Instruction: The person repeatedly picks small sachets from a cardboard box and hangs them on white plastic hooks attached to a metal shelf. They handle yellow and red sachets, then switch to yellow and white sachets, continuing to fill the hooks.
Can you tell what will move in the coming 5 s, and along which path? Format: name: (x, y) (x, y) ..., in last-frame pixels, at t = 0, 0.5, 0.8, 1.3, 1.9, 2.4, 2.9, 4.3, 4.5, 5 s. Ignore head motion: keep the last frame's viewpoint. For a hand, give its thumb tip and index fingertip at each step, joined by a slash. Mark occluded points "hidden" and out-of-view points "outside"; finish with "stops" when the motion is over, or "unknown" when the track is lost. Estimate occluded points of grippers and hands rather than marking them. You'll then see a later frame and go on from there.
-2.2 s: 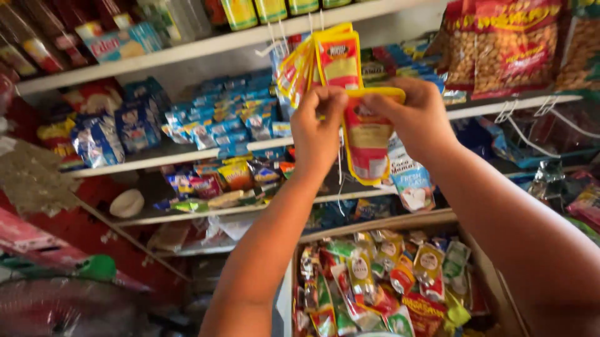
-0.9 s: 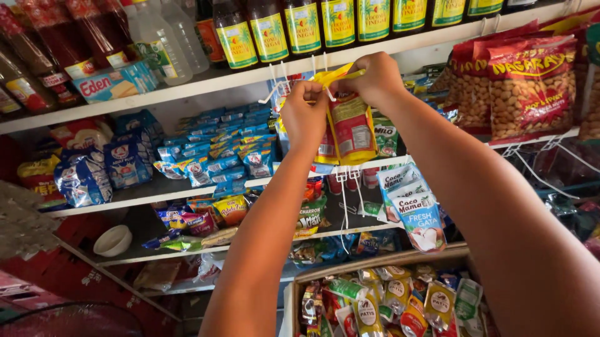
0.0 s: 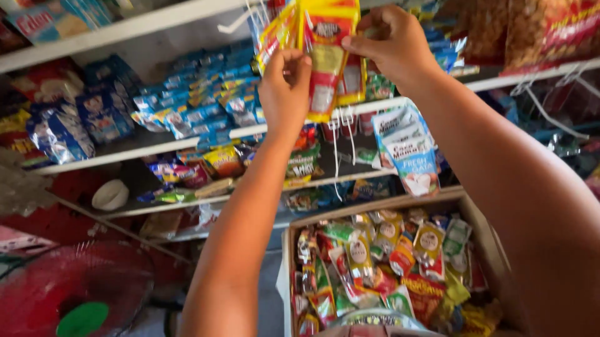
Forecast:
yellow and red sachet: (325, 58) outside stops
yellow and red sachet: (323, 301) (323, 301) (323, 301) (326, 309) (328, 315) (344, 309) (364, 262) (337, 126) (336, 128) (314, 90)
left hand: (307, 58)/(300, 57) (327, 132)/(322, 126) (361, 208)/(362, 202) (344, 290)/(343, 283) (326, 310)/(323, 298) (345, 308)/(345, 305) (353, 245)/(356, 244) (337, 58)/(329, 67) (350, 69)/(346, 71) (294, 33)/(298, 30)
right hand: (346, 41)/(360, 30) (369, 122)/(375, 120) (380, 192)/(382, 193) (378, 282)/(379, 282) (367, 311)/(369, 311) (368, 318)/(362, 309) (362, 270)/(362, 250) (323, 100)/(325, 49) (327, 89)/(319, 79) (306, 51)/(298, 43)

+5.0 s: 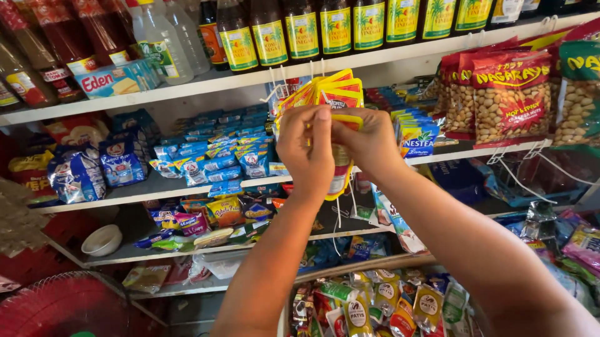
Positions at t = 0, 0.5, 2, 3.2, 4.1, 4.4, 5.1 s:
yellow and red sachet: (341, 157) (336, 144) (352, 138) (360, 156) hidden hidden hidden
left hand: (323, 112)/(326, 109) (323, 111)/(322, 110) (330, 111)/(321, 110) (337, 146)/(325, 143) (354, 298)/(351, 293) outside outside
right hand: (327, 123)/(321, 117) (337, 106)/(337, 102) (335, 99)/(346, 90) (362, 146)/(375, 127) (370, 291)/(368, 286) outside/(366, 336) outside

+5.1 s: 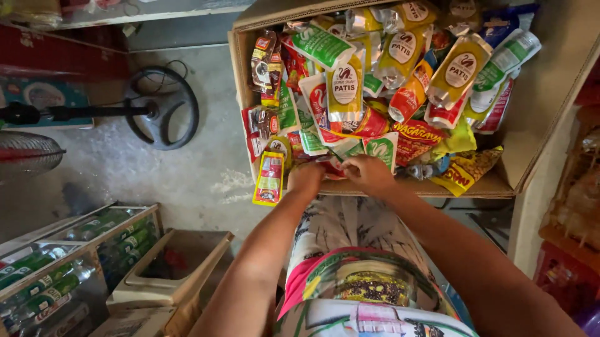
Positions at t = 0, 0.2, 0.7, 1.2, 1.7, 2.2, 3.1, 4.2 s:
yellow and red sachet: (330, 168) (338, 172) (361, 168) (437, 183) hidden hidden hidden hidden
left hand: (321, 173)/(322, 173) (332, 168)/(328, 169) (354, 160)/(344, 163) (405, 167)/(404, 160) unknown
right hand: (345, 173)/(344, 166) (350, 170)/(349, 158) (378, 137)/(369, 140) (409, 132)/(437, 81) outside unknown

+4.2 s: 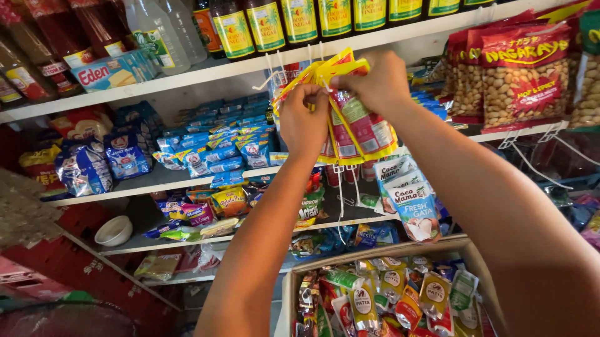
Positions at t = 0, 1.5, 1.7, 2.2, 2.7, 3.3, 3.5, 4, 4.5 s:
yellow and red sachet: (364, 117) (341, 83) stops
yellow and red sachet: outside outside outside outside outside outside outside outside (356, 336)
left hand: (325, 92)/(317, 93) (342, 199)/(336, 196) (347, 252)/(342, 249) outside outside outside outside outside (331, 304)/(334, 294)
right hand: (334, 81)/(350, 73) (369, 192)/(377, 189) (362, 245)/(366, 245) (361, 331)/(360, 326) outside outside outside outside outside

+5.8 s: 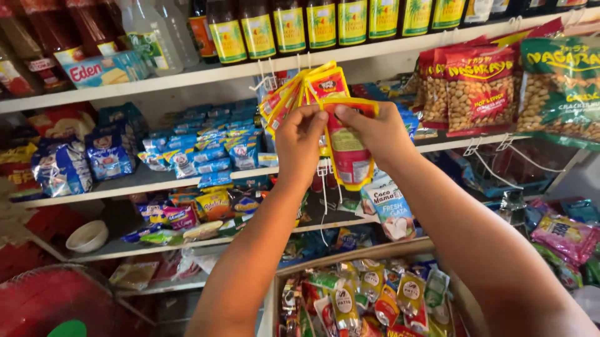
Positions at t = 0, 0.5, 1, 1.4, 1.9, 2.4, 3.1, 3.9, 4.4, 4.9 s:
yellow and red sachet: (350, 143) (334, 126) (339, 122) (346, 124) (352, 114) (347, 114) hidden hidden hidden hidden
left hand: (325, 116)/(322, 111) (312, 99)/(314, 103) (314, 99)/(317, 107) (316, 98)/(315, 106) (319, 97)/(311, 100) (318, 103)/(304, 99) (325, 198)/(320, 194) outside (294, 330)/(291, 324) (302, 331)/(300, 324)
right hand: (339, 109)/(335, 108) (327, 93)/(325, 97) (331, 95)/(328, 98) (330, 97)/(330, 99) (328, 94)/(339, 83) (340, 108)/(356, 97) (360, 194)/(369, 184) (348, 330)/(347, 326) outside outside

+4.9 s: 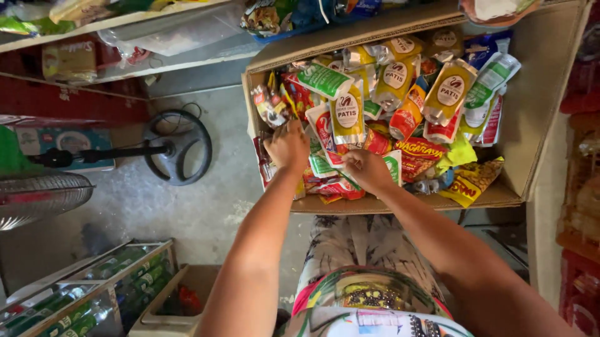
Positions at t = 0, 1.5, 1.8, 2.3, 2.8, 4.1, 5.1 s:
left hand: (300, 133)/(297, 126) (545, 205)/(501, 157) unknown
right hand: (344, 164)/(344, 158) (417, 124)/(418, 82) unknown

